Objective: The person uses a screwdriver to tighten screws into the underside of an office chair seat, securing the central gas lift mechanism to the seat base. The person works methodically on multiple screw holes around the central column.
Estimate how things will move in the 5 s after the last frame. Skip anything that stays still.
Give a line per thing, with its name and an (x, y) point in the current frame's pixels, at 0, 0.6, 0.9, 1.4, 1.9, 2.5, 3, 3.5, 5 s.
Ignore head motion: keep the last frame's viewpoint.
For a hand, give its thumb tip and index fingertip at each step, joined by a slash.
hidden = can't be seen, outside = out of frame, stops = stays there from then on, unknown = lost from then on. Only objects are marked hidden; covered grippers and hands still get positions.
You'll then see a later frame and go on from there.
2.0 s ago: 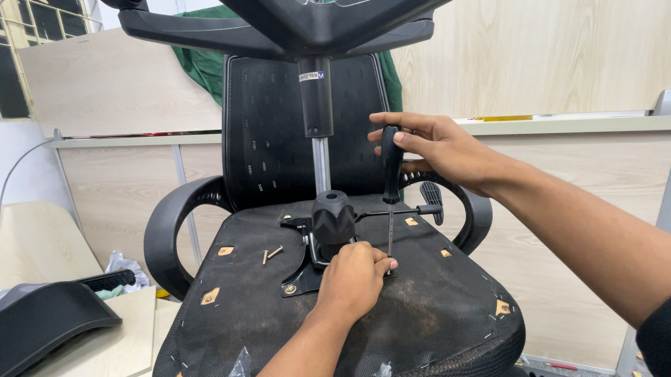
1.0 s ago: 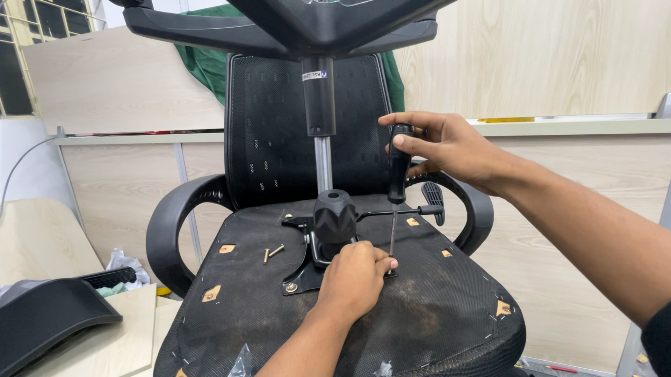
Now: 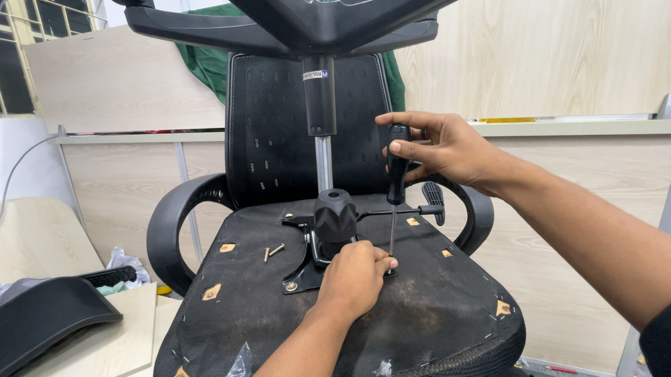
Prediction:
left hand: (395, 260)/(392, 267) (394, 264)/(391, 271) (391, 264)/(389, 269) (393, 263)/(388, 270) (393, 263)/(390, 270) (392, 263)/(391, 269) (388, 268)/(385, 279) (393, 263)/(388, 273) (394, 263)/(390, 266)
right hand: (393, 149)/(379, 124) (409, 146)/(394, 126) (424, 149)/(403, 128) (406, 149)/(392, 124) (396, 153)/(381, 125) (406, 145)/(389, 126) (425, 158)/(406, 126) (405, 155)/(388, 124) (377, 143)/(353, 126)

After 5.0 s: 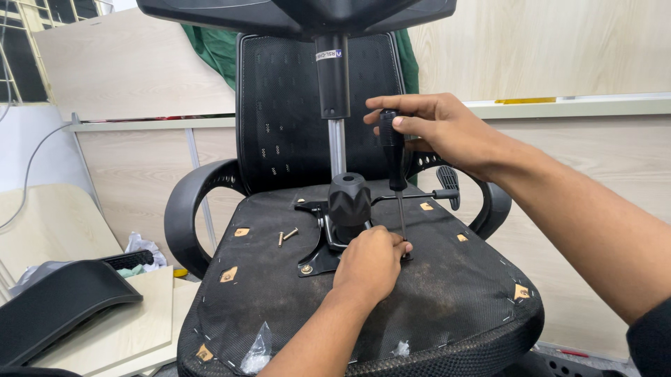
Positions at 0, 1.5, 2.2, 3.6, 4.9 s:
black-handled screwdriver: (397, 179) (403, 188) (415, 188) (506, 182) (565, 150)
left hand: (407, 244)/(403, 248) (408, 255)/(406, 258) (425, 254)/(423, 256) (555, 269)/(546, 269) (560, 265)/(550, 265)
right hand: (390, 122)/(366, 106) (399, 148)/(381, 122) (403, 147)/(382, 123) (484, 126)/(437, 91) (572, 66)/(546, 27)

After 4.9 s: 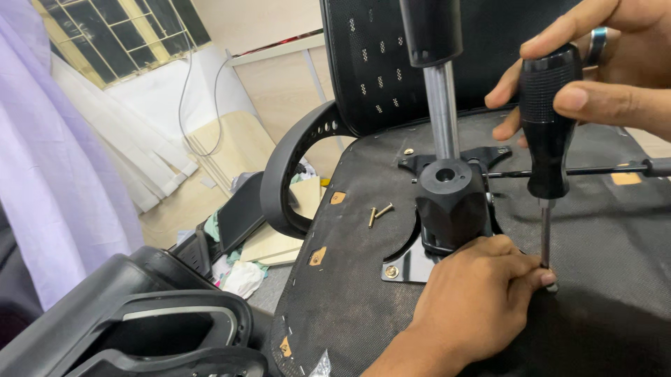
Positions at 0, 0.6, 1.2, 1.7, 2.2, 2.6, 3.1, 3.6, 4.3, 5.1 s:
black-handled screwdriver: (548, 168) (493, 163) (437, 170) (407, 182) (402, 192) (397, 193) (402, 194) stops
left hand: (550, 277)/(541, 276) (483, 257)/(479, 264) (439, 248)/(433, 253) (412, 250)/(410, 256) (405, 253)/(403, 259) (406, 257)/(401, 262) (406, 259)/(406, 265) (403, 258)/(398, 264) (402, 263)/(397, 259) (401, 264)/(395, 262)
right hand: (551, 90)/(525, 54) (516, 104)/(477, 78) (444, 121)/(411, 77) (413, 129)/(382, 100) (402, 149)/(381, 125) (384, 154)/(368, 133) (395, 149)/(380, 126) (407, 147)/(392, 116) (396, 150)/(383, 132) (406, 146)/(388, 115)

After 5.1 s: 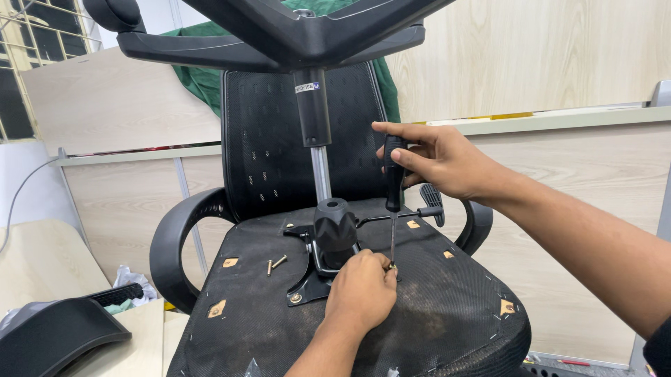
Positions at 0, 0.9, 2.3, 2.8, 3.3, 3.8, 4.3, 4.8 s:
right hand: (392, 156)/(373, 126) (381, 167)/(372, 145) (391, 155)/(368, 135) (384, 154)/(360, 131) (376, 157)/(355, 129) (383, 153)/(362, 130) (383, 161)/(367, 127) (380, 159)/(363, 133)

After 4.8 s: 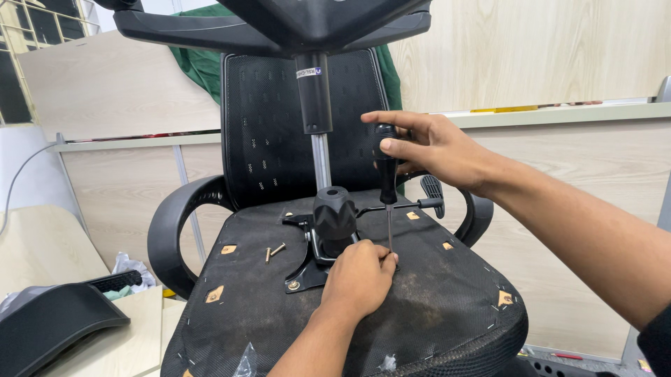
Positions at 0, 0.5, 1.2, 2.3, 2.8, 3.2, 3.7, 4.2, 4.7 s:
right hand: (384, 147)/(366, 121) (363, 158)/(349, 137) (389, 145)/(368, 127) (397, 141)/(373, 117) (400, 140)/(377, 117) (391, 141)/(370, 120) (380, 144)/(361, 124) (384, 144)/(370, 125) (387, 151)/(375, 126)

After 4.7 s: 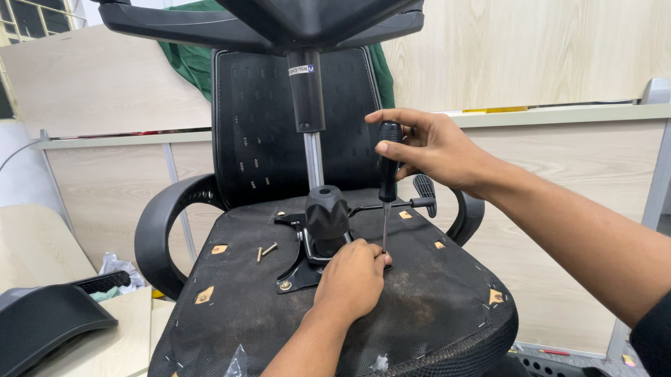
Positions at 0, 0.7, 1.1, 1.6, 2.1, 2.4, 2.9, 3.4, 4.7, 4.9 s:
black-handled screwdriver: (388, 190) (383, 192) (391, 190) (381, 193) (401, 193) (397, 191) (392, 192) (388, 192) (378, 191) (379, 190)
right hand: (380, 150)/(368, 125) (380, 137)/(360, 125) (388, 146)/(373, 124) (371, 147)/(357, 134) (392, 146)/(416, 158) (390, 142)/(397, 153) (386, 146)/(387, 154) (383, 148)/(380, 156) (370, 155)/(371, 158) (364, 153)/(379, 155)

